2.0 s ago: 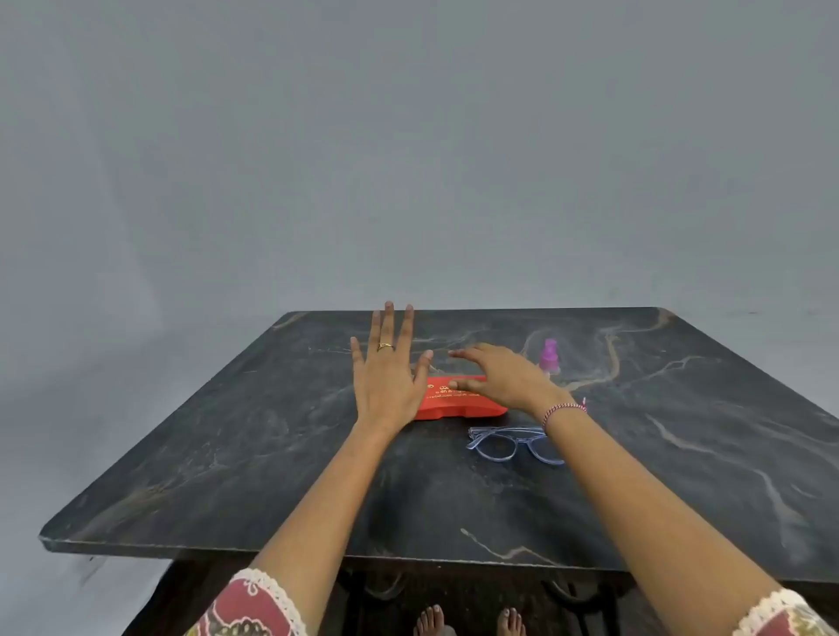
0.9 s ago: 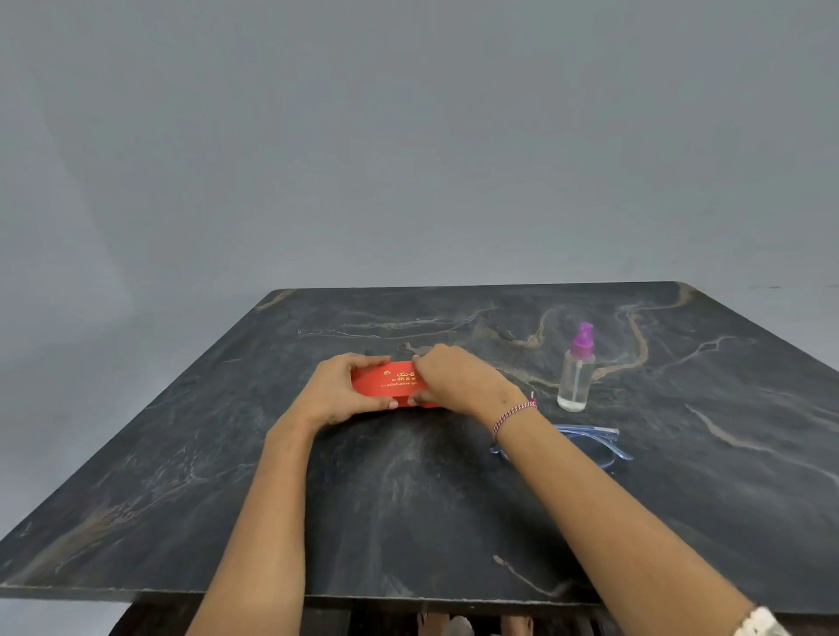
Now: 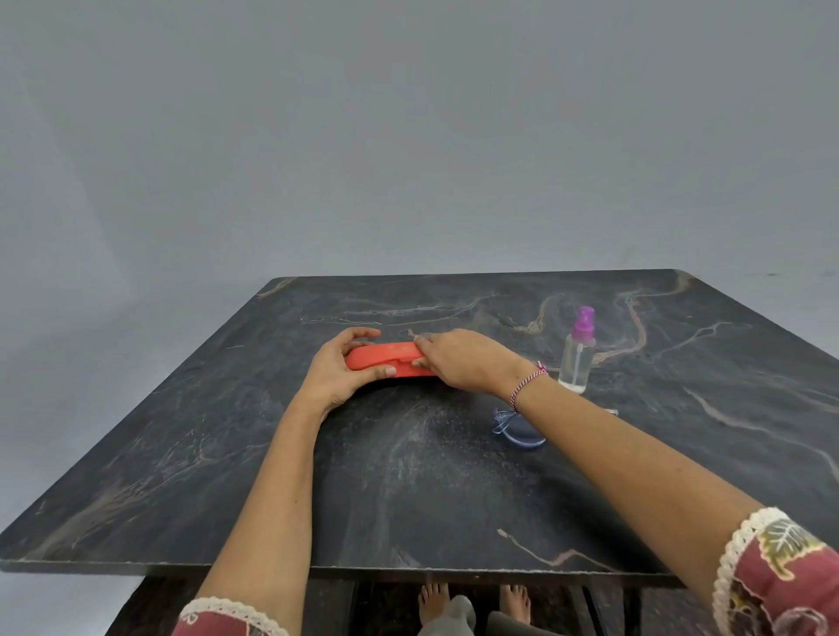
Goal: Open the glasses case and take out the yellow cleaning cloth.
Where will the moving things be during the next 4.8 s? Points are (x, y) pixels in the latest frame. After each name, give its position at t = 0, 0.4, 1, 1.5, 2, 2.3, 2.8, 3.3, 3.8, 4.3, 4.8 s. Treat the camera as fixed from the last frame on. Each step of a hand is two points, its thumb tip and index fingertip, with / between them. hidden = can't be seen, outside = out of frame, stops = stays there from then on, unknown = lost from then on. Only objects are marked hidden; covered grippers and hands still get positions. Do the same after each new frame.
red glasses case: (406, 359) (412, 367) (408, 352) (424, 371) stops
yellow cleaning cloth: hidden (414, 364) (414, 364) (414, 364) (414, 364) (414, 364) (417, 361) (426, 347) (431, 346) (430, 350) (434, 353)
left hand: (397, 374)/(380, 336) (399, 387)/(363, 314) (400, 382)/(347, 304) (363, 329)/(358, 318) (363, 348)/(366, 349) (359, 349)/(366, 353) (367, 349)/(369, 349) (374, 342)/(374, 343) (376, 343)/(375, 343) (384, 339)/(381, 342) (380, 346)/(379, 355)
right hand: (412, 355)/(416, 333) (416, 326)/(423, 333) (440, 307)/(439, 304) (461, 354)/(455, 337) (455, 353)/(461, 339) (457, 351)/(462, 338) (480, 336)/(463, 337) (470, 334)/(467, 332) (471, 337)/(474, 335) (471, 333)/(473, 332) (475, 326)/(480, 314)

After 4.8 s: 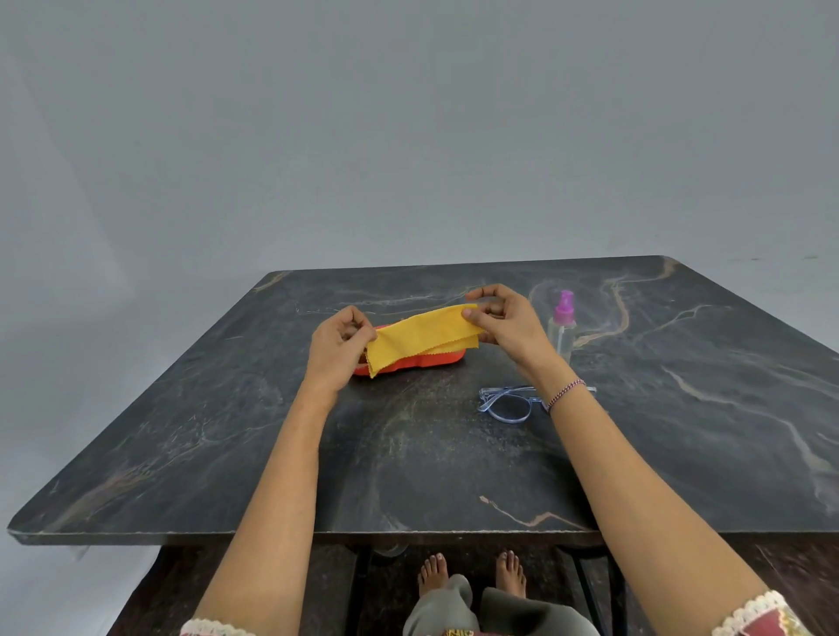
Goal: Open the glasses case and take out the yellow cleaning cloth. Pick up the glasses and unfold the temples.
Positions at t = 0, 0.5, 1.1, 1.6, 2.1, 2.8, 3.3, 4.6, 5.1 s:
yellow cleaning cloth: (422, 337) (446, 341) (411, 338) (386, 346) (380, 390) (384, 411) stops
blue-framed glasses: (534, 403) (534, 403) (534, 403) (534, 403) (534, 403) (534, 403) (534, 403) (534, 397) (529, 383)
left hand: (371, 332)/(370, 340) (416, 346)/(429, 334) (393, 318)/(393, 318) (368, 337)/(370, 327) (367, 394)/(365, 365) (376, 376)/(364, 371) (495, 362)/(496, 361) (492, 386)/(493, 383) (492, 365)/(489, 363)
right hand: (462, 312)/(466, 300) (437, 311)/(446, 284) (412, 335)/(410, 326) (408, 322)/(412, 296) (393, 384)/(391, 356) (431, 382)/(420, 365) (534, 361)/(529, 356) (560, 360)/(561, 356) (583, 333)/(582, 328)

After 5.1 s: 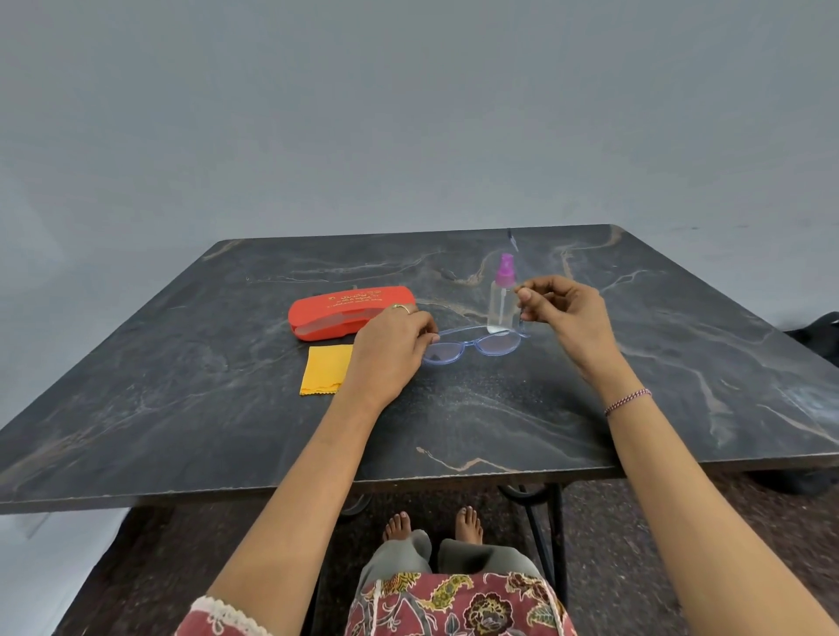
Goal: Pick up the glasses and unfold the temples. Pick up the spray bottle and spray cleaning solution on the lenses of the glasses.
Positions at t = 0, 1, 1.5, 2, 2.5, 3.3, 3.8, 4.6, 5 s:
blue-framed glasses: (471, 344) (475, 336) (453, 355) (452, 354) (452, 354) (449, 358) (452, 303) (455, 246) (460, 252)
left hand: (435, 327)/(433, 326) (419, 317)/(419, 310) (403, 337)/(401, 330) (402, 341)/(400, 332) (404, 338)/(401, 330) (401, 330)/(400, 321) (397, 295)/(393, 290) (401, 247)/(396, 247) (409, 250)/(407, 248)
right hand: (520, 294)/(518, 289) (532, 285)/(529, 281) (512, 319)/(510, 309) (510, 324)/(507, 310) (519, 318)/(514, 304) (534, 279)/(536, 267) (502, 284)/(511, 241) (500, 287)/(520, 248) (503, 271)/(479, 256)

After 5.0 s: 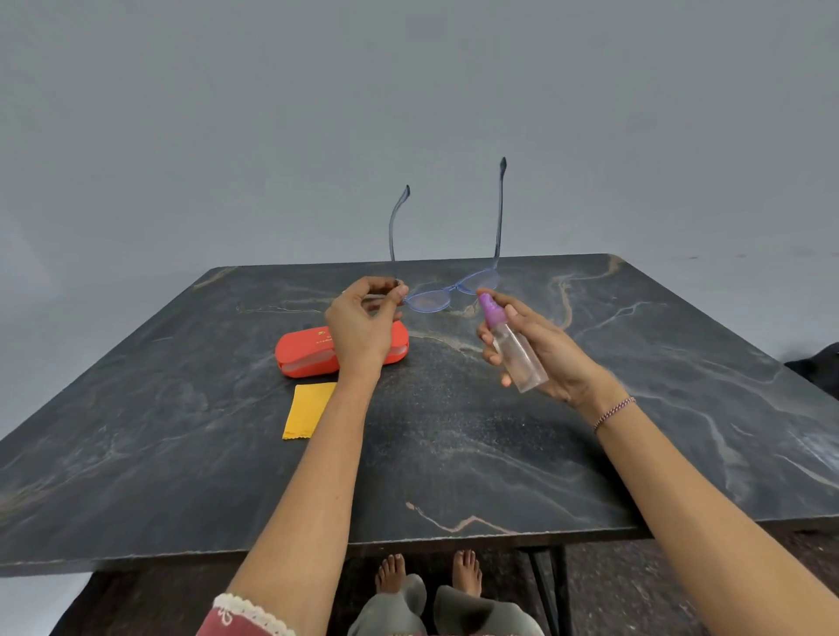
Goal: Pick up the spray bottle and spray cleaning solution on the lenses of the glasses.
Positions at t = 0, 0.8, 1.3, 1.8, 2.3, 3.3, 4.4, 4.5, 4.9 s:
blue-framed glasses: (454, 288) (462, 293) (470, 305) (476, 311) (476, 312) (459, 300) (475, 312) stops
clear spray bottle with purple top: (513, 345) (519, 333) (497, 330) (506, 326) (508, 327) (548, 313) (545, 311) (553, 311) (545, 321)
left hand: (402, 285)/(399, 283) (414, 290)/(407, 288) (427, 297)/(424, 291) (435, 300)/(431, 294) (438, 300)/(432, 296) (415, 291)/(411, 288) (425, 310)/(421, 314) (424, 309)/(421, 313) (418, 308)/(412, 310)
right hand: (500, 308)/(474, 291) (491, 317)/(492, 270) (482, 333)/(475, 296) (495, 327)/(491, 293) (497, 328)/(495, 296) (537, 312)/(542, 283) (528, 306)/(537, 279) (538, 304)/(547, 275) (528, 317)/(559, 261)

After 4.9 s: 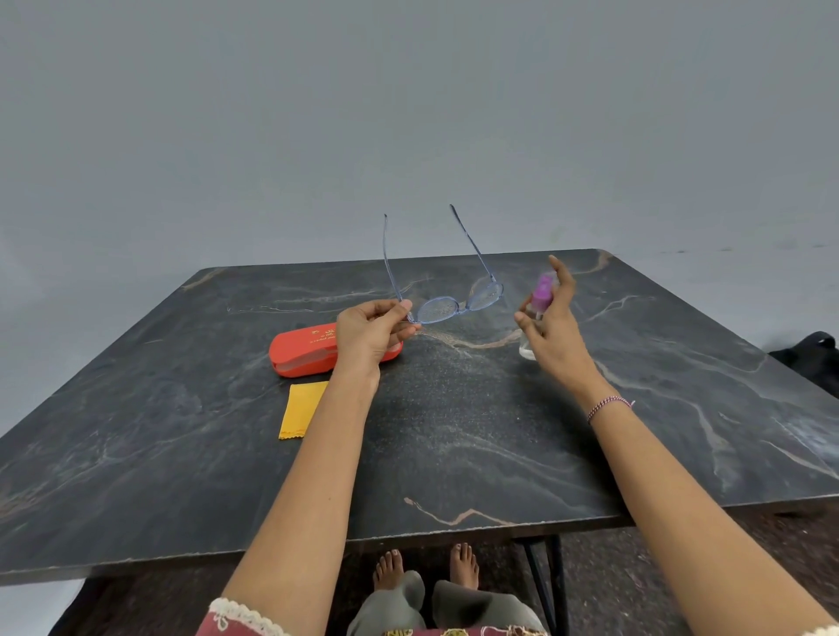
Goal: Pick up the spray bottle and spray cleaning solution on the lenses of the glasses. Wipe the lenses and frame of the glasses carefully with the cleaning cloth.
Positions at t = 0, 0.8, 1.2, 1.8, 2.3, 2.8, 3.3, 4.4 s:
yellow cleaning cloth: (303, 410) (303, 410) (303, 410) (305, 411) (320, 395) (403, 297) (390, 315) (383, 315)
blue-framed glasses: (463, 306) (406, 304) (335, 302) (323, 309) (357, 293) (381, 294) (406, 304) (408, 301)
left hand: (411, 305)/(406, 307) (345, 305)/(341, 305) (268, 301)/(263, 299) (256, 307)/(250, 305) (298, 288)/(291, 287) (339, 286)/(335, 282) (370, 294)/(365, 289) (363, 286)/(357, 281)
right hand: (521, 312)/(550, 257) (528, 278)/(569, 244) (365, 339)/(368, 314) (299, 418)/(308, 384) (318, 383)/(325, 380) (404, 297)/(399, 278) (393, 319)/(375, 302) (389, 319)/(380, 303)

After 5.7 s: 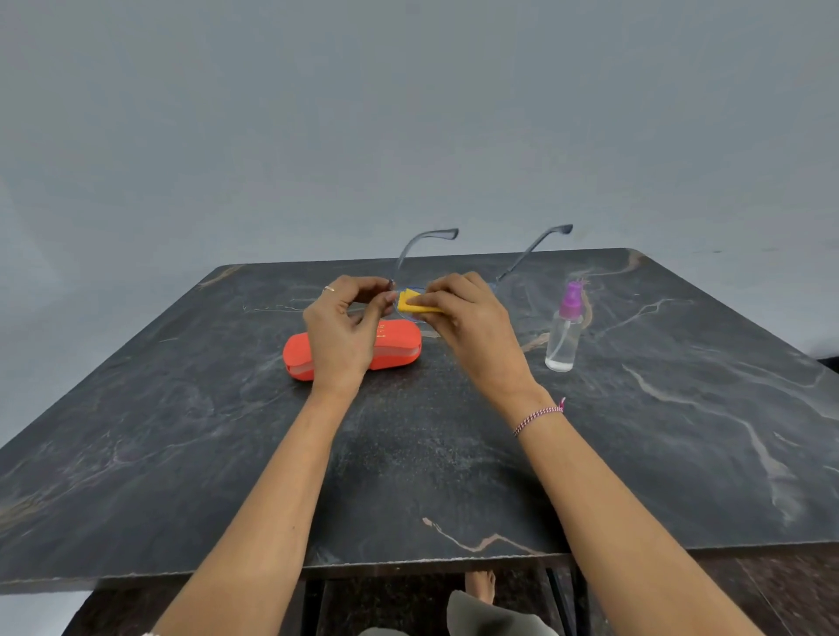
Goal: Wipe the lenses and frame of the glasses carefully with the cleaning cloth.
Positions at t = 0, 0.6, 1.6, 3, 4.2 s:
yellow cleaning cloth: (417, 302) (418, 287) (420, 283) (406, 301) (408, 313)
right hand: (417, 309)/(413, 297) (439, 298)/(419, 278) (437, 301)/(418, 278) (426, 304)/(403, 290) (418, 313)/(404, 301)

